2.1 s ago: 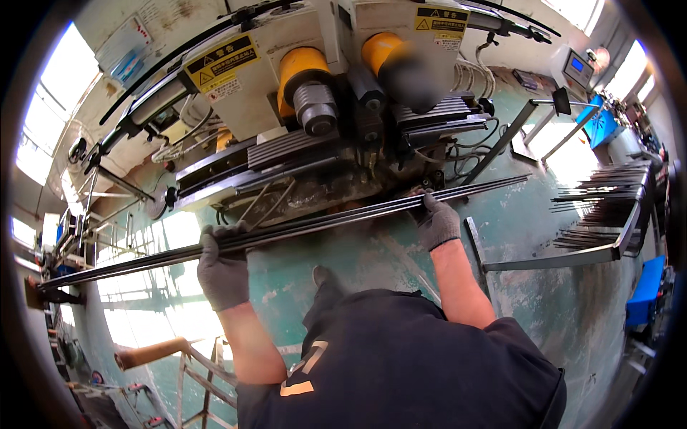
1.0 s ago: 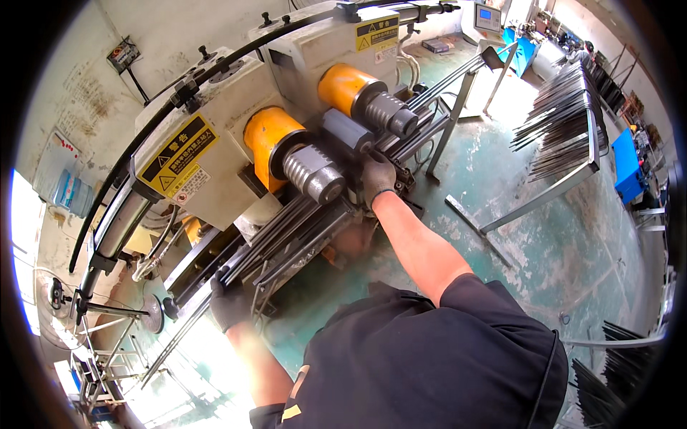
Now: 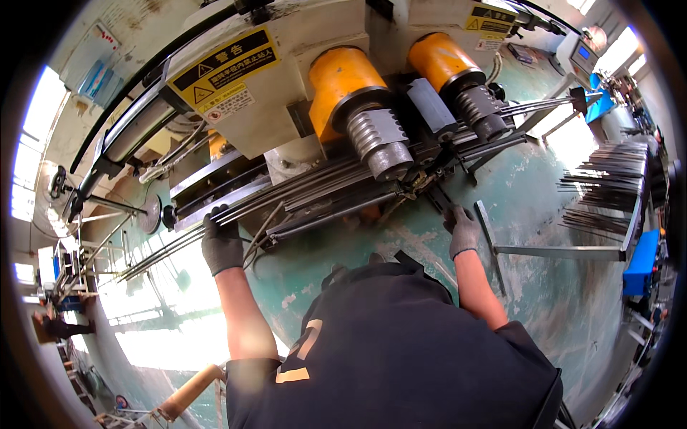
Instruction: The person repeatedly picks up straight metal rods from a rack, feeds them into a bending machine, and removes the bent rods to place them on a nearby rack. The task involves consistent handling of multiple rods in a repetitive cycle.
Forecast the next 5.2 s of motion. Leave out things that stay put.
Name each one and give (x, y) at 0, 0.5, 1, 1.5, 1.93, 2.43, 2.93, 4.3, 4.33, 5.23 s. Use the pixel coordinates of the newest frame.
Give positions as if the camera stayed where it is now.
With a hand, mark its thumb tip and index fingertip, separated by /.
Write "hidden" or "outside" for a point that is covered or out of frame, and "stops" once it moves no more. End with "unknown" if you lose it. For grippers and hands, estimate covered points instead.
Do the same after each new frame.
bundle of dark metal rods: (360, 175) (350, 176) (299, 184) (267, 201) (264, 200) (297, 186) (351, 169) (351, 169) (351, 169) (333, 154)
left hand: (204, 220)/(210, 212) (233, 208)/(248, 196) (165, 271)/(176, 259) (130, 276)/(131, 270) (133, 271)/(131, 269) (128, 275)/(129, 268) (147, 296)/(154, 289) (252, 267)/(258, 262) (248, 264)/(253, 259) (88, 162)/(106, 136)
right hand: (456, 203)/(451, 204) (423, 206)/(419, 208) (430, 239)/(429, 239) (387, 275)/(387, 276) (391, 263)/(391, 264) (387, 267)/(386, 272) (383, 267)/(385, 273) (403, 292)/(407, 292) (402, 289)/(406, 289) (440, 187)/(439, 182)

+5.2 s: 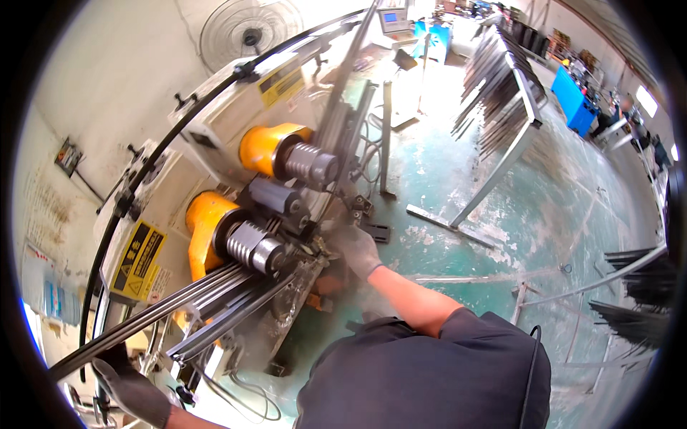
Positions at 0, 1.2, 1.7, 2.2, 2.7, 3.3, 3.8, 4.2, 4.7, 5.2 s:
bundle of dark metal rods: (242, 277) (292, 223) (294, 235) (293, 234) (292, 232) (295, 232) (293, 232) (305, 242) (414, 270) (430, 276)
left hand: (94, 362)/(95, 342) (145, 176)/(140, 168) (126, 141)/(124, 142) (120, 134)/(114, 131) (120, 147)/(116, 142) (128, 163)/(123, 165) (121, 155)/(119, 163) (97, 175)/(93, 182) (345, 302)/(333, 293) (388, 307)/(387, 309)
right hand: (335, 237)/(334, 233) (288, 196)/(293, 193) (288, 185)/(290, 179) (287, 186)/(287, 181) (294, 200)/(294, 201) (293, 197)/(291, 201) (290, 197)/(288, 199) (311, 203)/(306, 201) (434, 202)/(429, 202) (442, 237)/(441, 240)

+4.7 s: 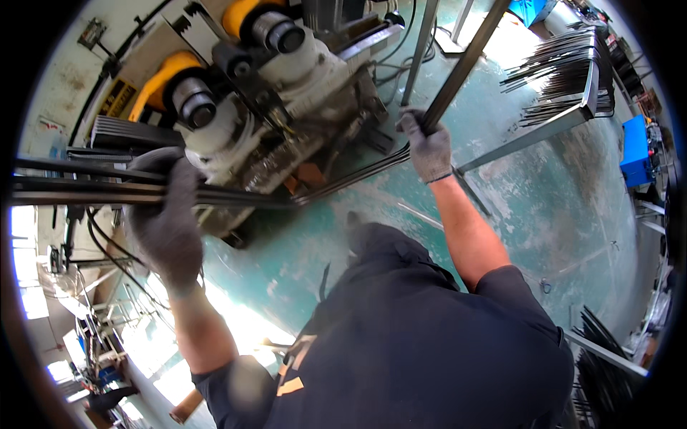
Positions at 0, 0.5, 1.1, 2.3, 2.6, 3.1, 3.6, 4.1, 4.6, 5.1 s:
bundle of dark metal rods: (352, 179) (396, 200) (381, 247) (381, 256) (378, 258) (384, 256) (380, 261) stops
left hand: (186, 164)/(180, 152) (315, 209)/(314, 210) (332, 264)/(331, 265) (342, 281)/(340, 280) (342, 283)/(338, 282) (341, 283)/(339, 282) (344, 284)/(340, 282) (345, 285)/(341, 283) (345, 287)/(341, 285) (347, 289)/(343, 288)
right hand: (409, 115)/(406, 113) (419, 166)/(418, 169) (412, 227)/(412, 229) (423, 247)/(423, 245) (426, 247)/(425, 245) (424, 247)/(425, 244) (422, 248)/(424, 245) (424, 248)/(425, 245) (425, 251)/(429, 244) (430, 252)/(429, 250)

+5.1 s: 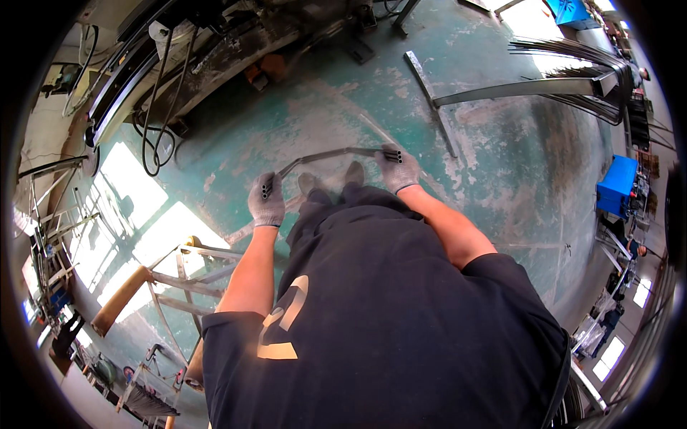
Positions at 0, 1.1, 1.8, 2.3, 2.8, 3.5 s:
right hand: (383, 156)/(382, 155) (379, 156)/(382, 151) (379, 153)/(382, 149) (379, 152)/(386, 144) (396, 143)/(397, 142) (429, 103)/(428, 103)

